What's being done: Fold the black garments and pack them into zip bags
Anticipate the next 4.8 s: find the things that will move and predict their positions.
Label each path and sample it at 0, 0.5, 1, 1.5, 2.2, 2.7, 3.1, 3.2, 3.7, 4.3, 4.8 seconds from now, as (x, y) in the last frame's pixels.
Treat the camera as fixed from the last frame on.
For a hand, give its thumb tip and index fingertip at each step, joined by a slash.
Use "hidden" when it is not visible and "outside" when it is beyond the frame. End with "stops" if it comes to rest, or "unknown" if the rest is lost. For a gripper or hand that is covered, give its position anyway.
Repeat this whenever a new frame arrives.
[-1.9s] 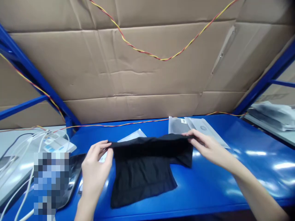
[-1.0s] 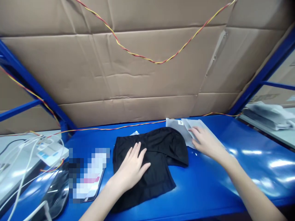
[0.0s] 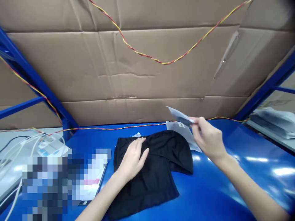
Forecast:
black garment: hidden hidden hidden hidden (150, 156) (152, 167) (148, 164) (146, 164) (160, 193) (144, 194) (147, 191)
frosted zip bag with logo: (182, 117) (138, 144) (149, 146) (154, 145) (151, 150) (152, 152) (151, 151) (152, 151) (139, 130) (138, 133) (138, 133)
left hand: (147, 151)/(146, 139) (149, 155)/(153, 145) (135, 146)/(139, 145) (126, 141)/(128, 136) (136, 153)/(137, 146) (139, 158)/(138, 164) (135, 147)/(132, 141) (135, 148)/(130, 140) (121, 133)/(119, 134) (126, 135)/(124, 130) (134, 195)/(129, 183)
right hand: (195, 126)/(190, 123) (164, 155)/(157, 152) (173, 149)/(164, 145) (181, 146)/(175, 137) (170, 164)/(157, 159) unknown

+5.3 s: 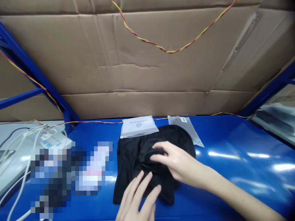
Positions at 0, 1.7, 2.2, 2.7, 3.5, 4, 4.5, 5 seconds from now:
black garment: (156, 171) (159, 159) (153, 163) (158, 174) (155, 174) (158, 183) (155, 179) (154, 177)
frosted zip bag with logo: (139, 126) (139, 126) (139, 126) (139, 126) (139, 126) (140, 134) (134, 126) (134, 124)
right hand: (167, 160)/(153, 159) (194, 136)/(183, 127) (211, 121)/(202, 120) (202, 122)/(198, 128) (178, 144)/(176, 143) (161, 145)/(159, 140) (151, 126)/(152, 128) (169, 142)/(170, 144)

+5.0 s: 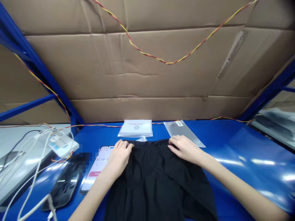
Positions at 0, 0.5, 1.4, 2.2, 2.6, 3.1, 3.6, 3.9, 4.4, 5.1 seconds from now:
black garment: hidden hidden hidden hidden hidden hidden hidden (158, 143) (160, 147) (170, 149)
frosted zip bag with logo: (184, 132) (184, 132) (183, 131) (191, 122) (164, 138) (165, 140) (156, 135) (157, 138) (153, 140) (146, 140)
left hand: (129, 149)/(133, 148) (130, 139)/(131, 139) (148, 152)/(149, 152) (148, 153)/(151, 153) (147, 149)/(144, 139) (151, 157)/(154, 154) (133, 142)/(135, 141) (143, 147)/(142, 144) (147, 154)/(149, 149) (135, 136)/(135, 140)
right hand: (169, 145)/(171, 147) (182, 138)/(182, 141) (169, 135)/(174, 134) (197, 121)/(193, 119) (177, 138)/(174, 141) (161, 158)/(156, 156) (182, 134)/(179, 135) (176, 143)/(173, 140) (168, 142)/(163, 138) (172, 137)/(173, 142)

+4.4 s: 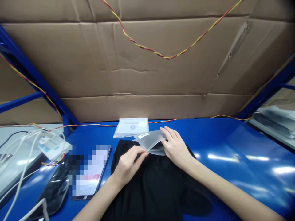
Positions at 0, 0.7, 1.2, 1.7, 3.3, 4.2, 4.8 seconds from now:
black garment: (158, 147) (167, 151) (170, 163) (159, 166) (160, 191) (157, 181) (173, 185)
frosted zip bag with logo: (150, 141) (143, 140) (125, 132) (122, 133) stops
left hand: (143, 155)/(146, 150) (131, 137)/(132, 141) (132, 121)/(125, 114) (139, 182)/(135, 162) (95, 147)/(100, 141) (134, 158)/(135, 152) (157, 182)/(154, 163)
right hand: (166, 142)/(160, 138) (170, 138)/(172, 143) (163, 156)/(174, 157) (184, 145)/(190, 147) (207, 146)/(202, 144) (181, 141)/(180, 139) (186, 151)/(183, 141)

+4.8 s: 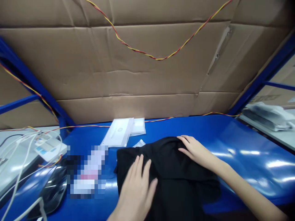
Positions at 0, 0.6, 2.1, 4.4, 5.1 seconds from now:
black garment: (168, 179) (164, 180) (160, 174) (163, 180) (163, 178)
frosted zip bag with logo: (139, 144) (140, 144) (177, 125) stops
left hand: (152, 177)/(150, 159) (142, 172)/(143, 157) (136, 147)/(137, 145) (122, 205)/(129, 198) (138, 189)/(131, 167)
right hand: (180, 148)/(177, 138) (141, 143)/(140, 139) (171, 141)/(172, 142) (212, 189)/(204, 175) (191, 162)/(188, 159)

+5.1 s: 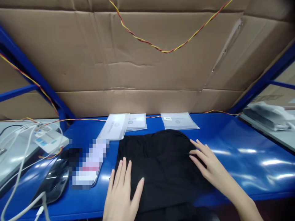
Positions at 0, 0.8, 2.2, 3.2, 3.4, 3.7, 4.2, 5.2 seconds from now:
black garment: (164, 172) (157, 178) (148, 179) (162, 174) (167, 171) stops
frosted zip bag with logo: (179, 121) (179, 121) (179, 121) (179, 121) (179, 121) (177, 121) (154, 124) (153, 130)
left hand: (139, 181)/(132, 161) (129, 181)/(133, 161) (131, 179)/(134, 165) (155, 168)/(156, 151) (163, 163)/(163, 148) (161, 153)/(162, 147) (149, 140)/(153, 134) (144, 139)/(145, 134)
right hand: (192, 157)/(188, 154) (170, 160)/(172, 160) (156, 165)/(149, 161) (173, 157)/(175, 156) (185, 139)/(182, 139) (190, 126)/(187, 128) (171, 128)/(169, 131) (168, 142)/(174, 142)

